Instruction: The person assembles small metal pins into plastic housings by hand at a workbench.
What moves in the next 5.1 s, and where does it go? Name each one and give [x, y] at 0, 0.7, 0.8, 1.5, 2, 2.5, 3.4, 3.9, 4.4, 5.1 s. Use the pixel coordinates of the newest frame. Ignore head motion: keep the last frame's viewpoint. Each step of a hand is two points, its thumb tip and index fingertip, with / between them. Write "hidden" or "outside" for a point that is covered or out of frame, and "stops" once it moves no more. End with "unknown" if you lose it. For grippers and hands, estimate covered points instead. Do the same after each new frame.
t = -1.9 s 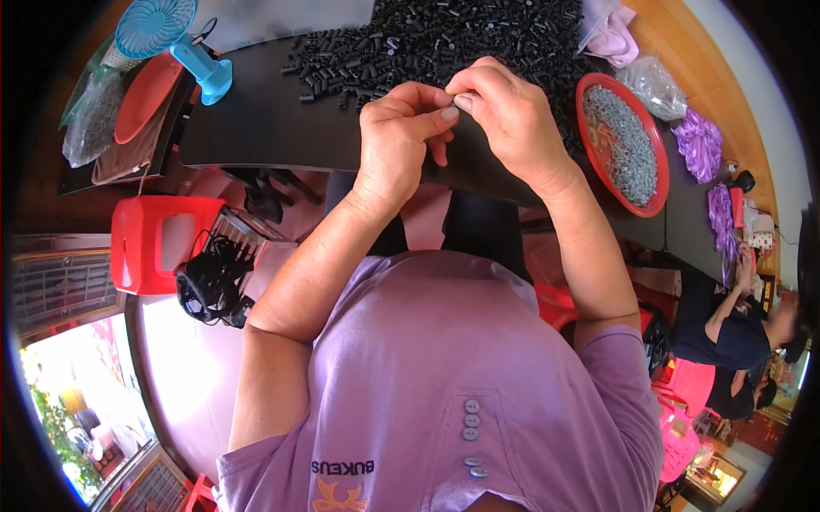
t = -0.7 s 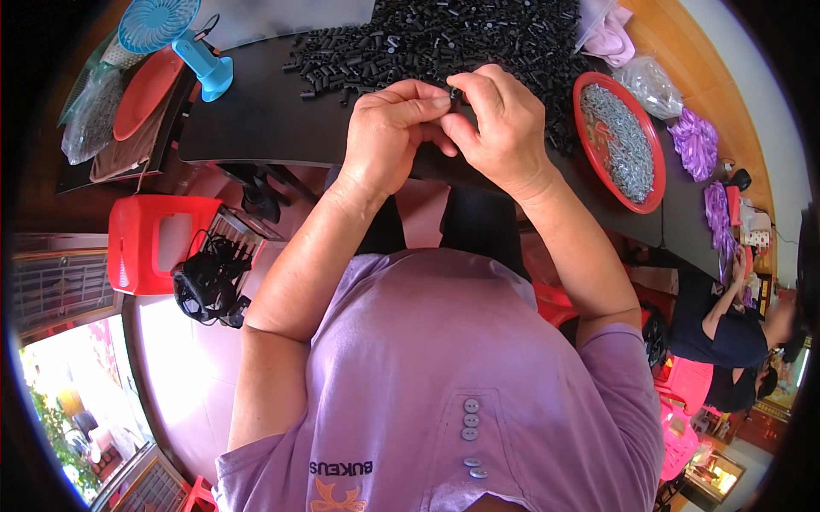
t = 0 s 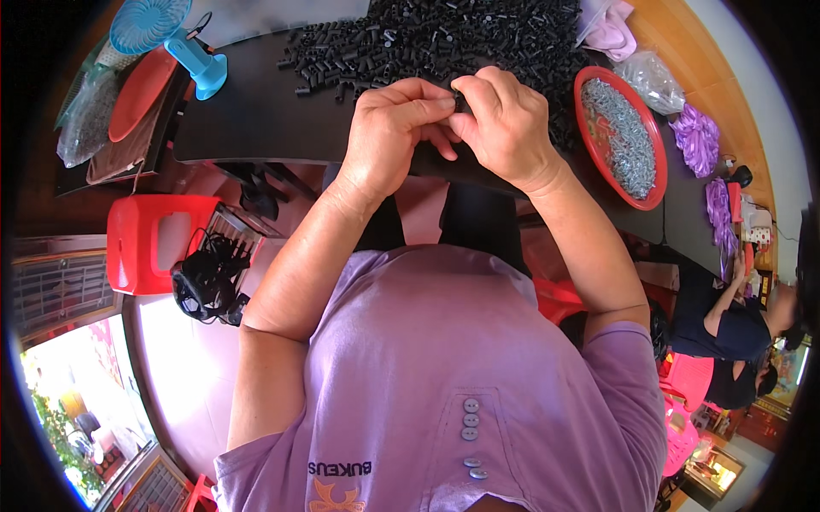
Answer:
black plastic housing: [459, 102] [463, 106] [463, 107] outside hidden hidden hidden hidden hidden hidden
right hand: [453, 116]/[456, 83] [458, 116]/[470, 101] [458, 117]/[471, 98] [457, 115]/[467, 101] [620, 146]/[618, 137] [598, 149]/[595, 143] [595, 149]/[596, 142] [596, 144]/[603, 142] [561, 134]/[567, 132] [519, 144]/[524, 137]

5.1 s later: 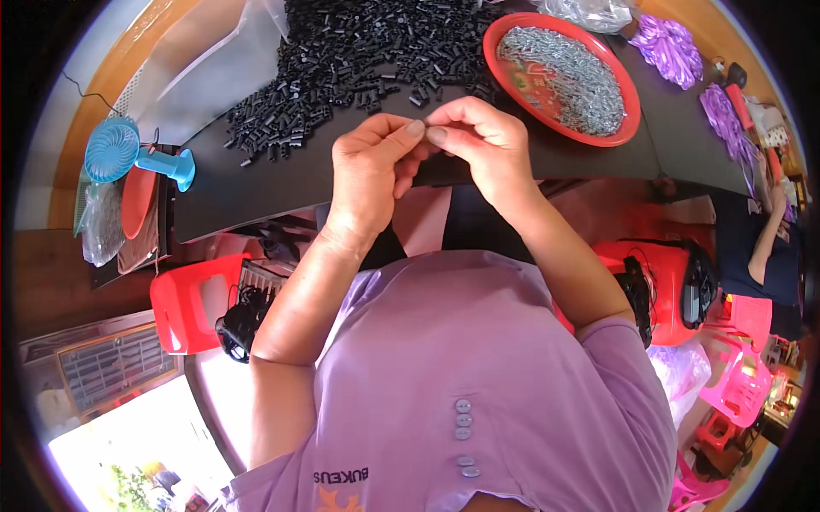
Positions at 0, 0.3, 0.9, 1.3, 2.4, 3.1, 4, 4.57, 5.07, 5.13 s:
small metal pin: [475, 104] [476, 107] [445, 108] [412, 116] [405, 124] hidden hidden hidden hidden hidden
black plastic housing: hidden hidden [426, 120] [408, 121] [398, 127] hidden [398, 147] stops
left hand: [416, 123]/[422, 133] [420, 117]/[417, 106] [427, 129]/[419, 115] [408, 130]/[398, 116] [393, 137]/[390, 125] [386, 138]/[376, 118] [391, 152]/[398, 149] stops
right hand: [432, 132]/[435, 123] [485, 107]/[485, 103] [452, 109]/[457, 105] [420, 120]/[423, 114] [413, 127]/[417, 119] [405, 159]/[399, 131] [456, 104]/[453, 96] [400, 163]/[396, 142] [444, 65]/[441, 55] [444, 67]/[440, 59]

